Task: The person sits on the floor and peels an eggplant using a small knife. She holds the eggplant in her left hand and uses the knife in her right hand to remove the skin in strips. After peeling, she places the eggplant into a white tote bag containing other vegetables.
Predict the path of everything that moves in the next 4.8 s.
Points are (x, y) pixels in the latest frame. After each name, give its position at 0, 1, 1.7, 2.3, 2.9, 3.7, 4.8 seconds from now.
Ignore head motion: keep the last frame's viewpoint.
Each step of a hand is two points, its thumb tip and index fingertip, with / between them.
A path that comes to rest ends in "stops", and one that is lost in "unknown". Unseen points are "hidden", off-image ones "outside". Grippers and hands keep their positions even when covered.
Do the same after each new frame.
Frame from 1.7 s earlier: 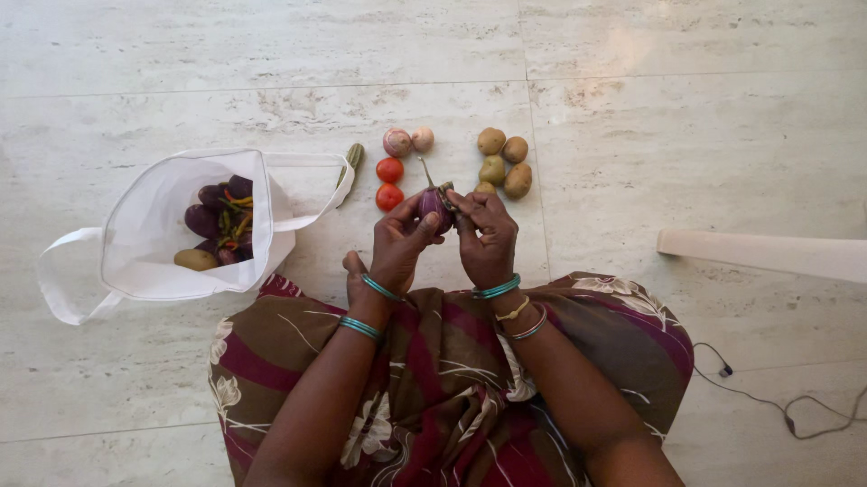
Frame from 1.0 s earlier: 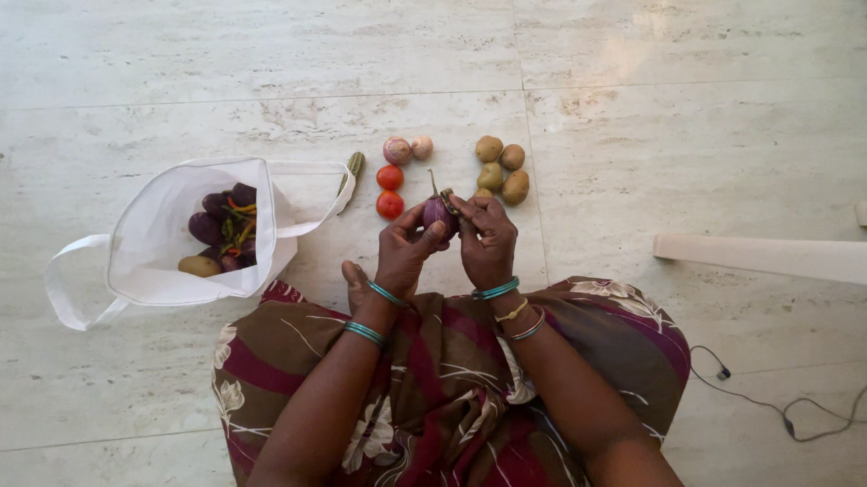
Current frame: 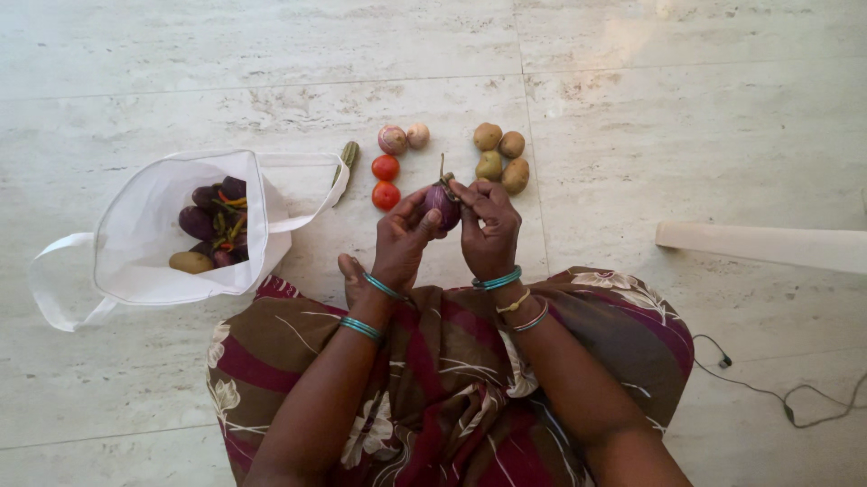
small purple eggplant with long stem: (442, 208) (431, 208) (426, 206) (425, 204) (425, 205) (445, 216) (422, 199)
small folded patterned cloth: (452, 191) (442, 197) (443, 199) (437, 205) (439, 203) (455, 196) (436, 199)
left hand: (437, 212)/(435, 188) (437, 216)/(436, 186) (433, 214)/(428, 182) (423, 209)/(427, 187) (429, 214)/(431, 189) (442, 226)/(435, 188) (413, 205)/(415, 182)
right hand: (461, 200)/(454, 178) (450, 214)/(445, 193) (448, 216)/(443, 193) (444, 223)/(438, 202) (445, 223)/(439, 198) (463, 208)/(454, 182) (440, 221)/(437, 195)

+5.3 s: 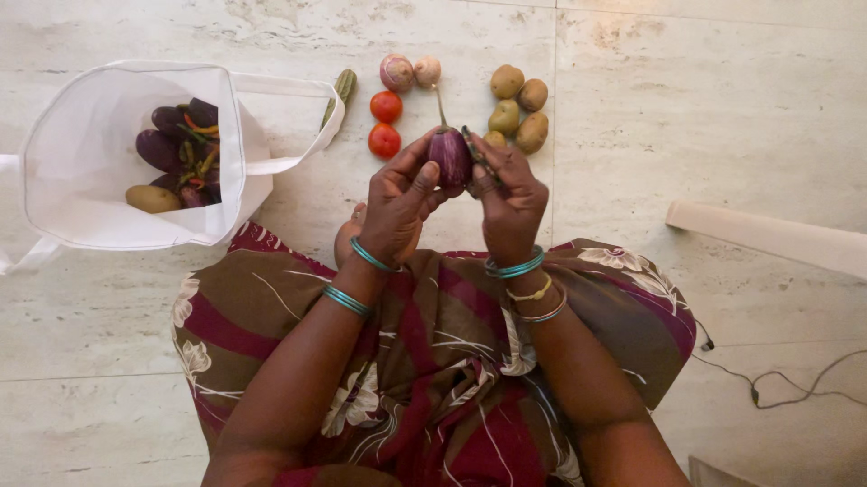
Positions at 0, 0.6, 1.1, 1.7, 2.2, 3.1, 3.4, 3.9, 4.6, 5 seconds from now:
small purple eggplant with long stem: (450, 158) (434, 160) (439, 163) (441, 165) (448, 175) (435, 163) (431, 157) (431, 160) (425, 157) (438, 168)
small folded patterned cloth: (475, 150) (452, 156) (467, 155) (463, 157) (470, 160) (450, 157) (448, 155) (453, 153) (451, 161) (456, 152)
left hand: (435, 165)/(443, 132) (434, 167)/(430, 133) (434, 168)/(437, 136) (440, 169)/(439, 136) (441, 174)/(444, 143) (433, 165)/(440, 139) (429, 159)/(433, 131) (418, 155)/(432, 137) (426, 159)/(426, 134) (442, 176)/(434, 138)
right hand: (474, 167)/(475, 137) (457, 181)/(454, 149) (466, 171)/(466, 138) (466, 174)/(466, 141) (473, 172)/(473, 141) (461, 183)/(454, 149) (455, 183)/(451, 149) (462, 176)/(460, 143) (457, 181)/(454, 148) (466, 173)/(462, 140)

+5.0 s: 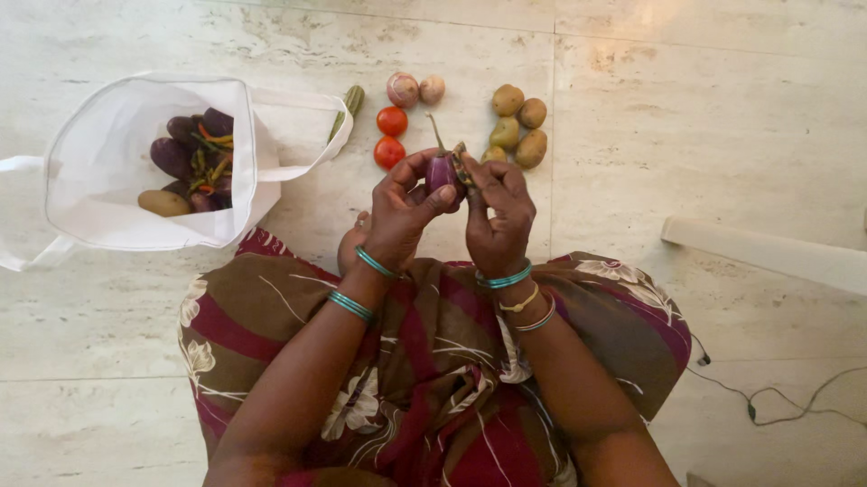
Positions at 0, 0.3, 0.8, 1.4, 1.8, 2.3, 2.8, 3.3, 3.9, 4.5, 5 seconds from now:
small purple eggplant with long stem: (444, 180) (423, 160) (439, 168) (441, 170) (458, 185) (428, 164) (427, 175) (437, 177) (427, 169) (447, 184) (442, 188)
small folded patterned cloth: (462, 165) (438, 173) (459, 172) (460, 168) (474, 165) (438, 152) (445, 168) (455, 171) (441, 176) (466, 168) (462, 173)
left hand: (448, 188)/(440, 151) (424, 167)/(408, 140) (439, 181)/(428, 144) (446, 181)/(437, 143) (455, 191)/(451, 158) (428, 167)/(429, 142) (431, 173)/(436, 149) (427, 172)/(434, 149) (419, 166)/(419, 146) (428, 175)/(444, 154) (436, 177)/(447, 156)
right hand: (471, 185)/(469, 154) (446, 195)/(440, 166) (465, 189)/(462, 159) (467, 190)/(465, 157) (480, 186)/(477, 152) (451, 180)/(445, 144) (454, 194)/(446, 163) (462, 197)/(458, 162) (448, 202)/(444, 171) (471, 189)/(468, 158) (463, 191)/(460, 160)

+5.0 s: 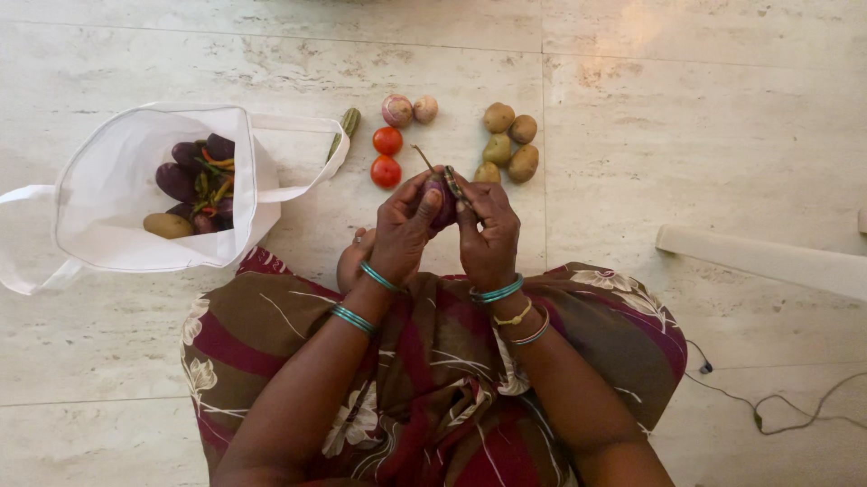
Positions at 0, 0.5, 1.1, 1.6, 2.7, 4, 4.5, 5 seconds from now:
small purple eggplant with long stem: (438, 200) (440, 202) (425, 203) (401, 196) (417, 205) (443, 202) (427, 187) (419, 188)
small folded patterned cloth: (455, 185) (456, 187) (444, 192) (422, 206) (430, 203) (452, 180) (436, 187) (431, 187)
left hand: (431, 189)/(442, 170) (444, 199)/(446, 174) (433, 193)/(431, 174) (409, 175)/(412, 169) (412, 177)/(430, 177) (438, 193)/(441, 167) (415, 182)/(421, 154) (407, 181)/(414, 156)
right hand: (457, 202)/(453, 172) (463, 202)/(457, 174) (452, 209)/(445, 176) (431, 223)/(418, 197) (439, 221)/(431, 190) (460, 200)/(452, 171) (444, 209)/(438, 178) (441, 213)/(434, 176)

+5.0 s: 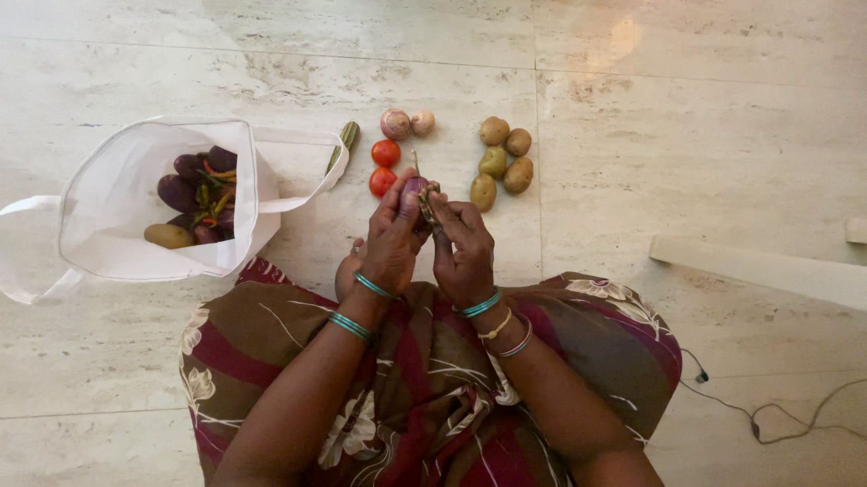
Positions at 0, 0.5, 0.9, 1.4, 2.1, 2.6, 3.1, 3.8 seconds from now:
small purple eggplant with long stem: (419, 203) (430, 205) (438, 210) (417, 204) (419, 204) (424, 205) (435, 210) (419, 203)
small folded patterned cloth: (429, 202) (452, 200) (455, 196) (431, 202) (436, 203) (442, 210) (451, 197) (424, 212)
left hand: (407, 195)/(414, 171) (440, 207)/(428, 174) (438, 210)/(435, 188) (418, 194)/(424, 180) (423, 198)/(429, 185) (416, 194)/(413, 183) (426, 199)/(431, 189) (398, 190)/(423, 193)
right hand: (440, 226)/(432, 191) (455, 213)/(450, 191) (460, 212)/(456, 182) (443, 227)/(432, 193) (445, 224)/(439, 191) (440, 226)/(446, 192) (454, 213)/(453, 184) (434, 234)/(428, 206)

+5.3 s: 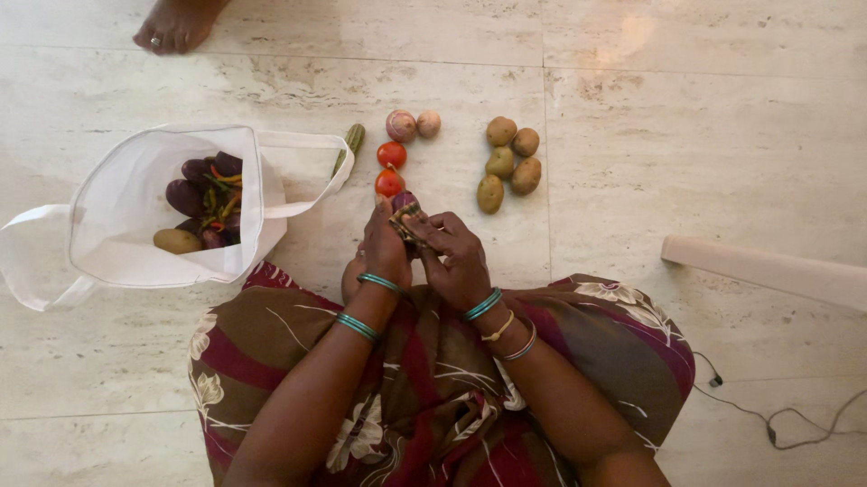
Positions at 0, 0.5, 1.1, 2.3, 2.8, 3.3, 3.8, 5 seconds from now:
small purple eggplant with long stem: (406, 216) (431, 218) (415, 210) (428, 203) (439, 213) (414, 202) (436, 211) (433, 208)
small folded patterned cloth: (405, 223) (436, 204) (409, 219) (450, 200) (456, 199) (430, 208) (452, 198) (452, 198)
left hand: (378, 198)/(407, 205) (408, 195)/(438, 199) (389, 189)/(417, 194) (424, 199)/(422, 181) (441, 208)/(444, 194) (413, 196)/(419, 188) (434, 208)/(437, 193) (440, 203)/(437, 188)
right hand: (421, 246)/(404, 216) (445, 217)/(434, 194) (428, 236)/(410, 209) (453, 211)/(450, 185) (459, 209)/(456, 183) (439, 226)/(430, 194) (456, 211)/(452, 182) (455, 214)/(452, 186)

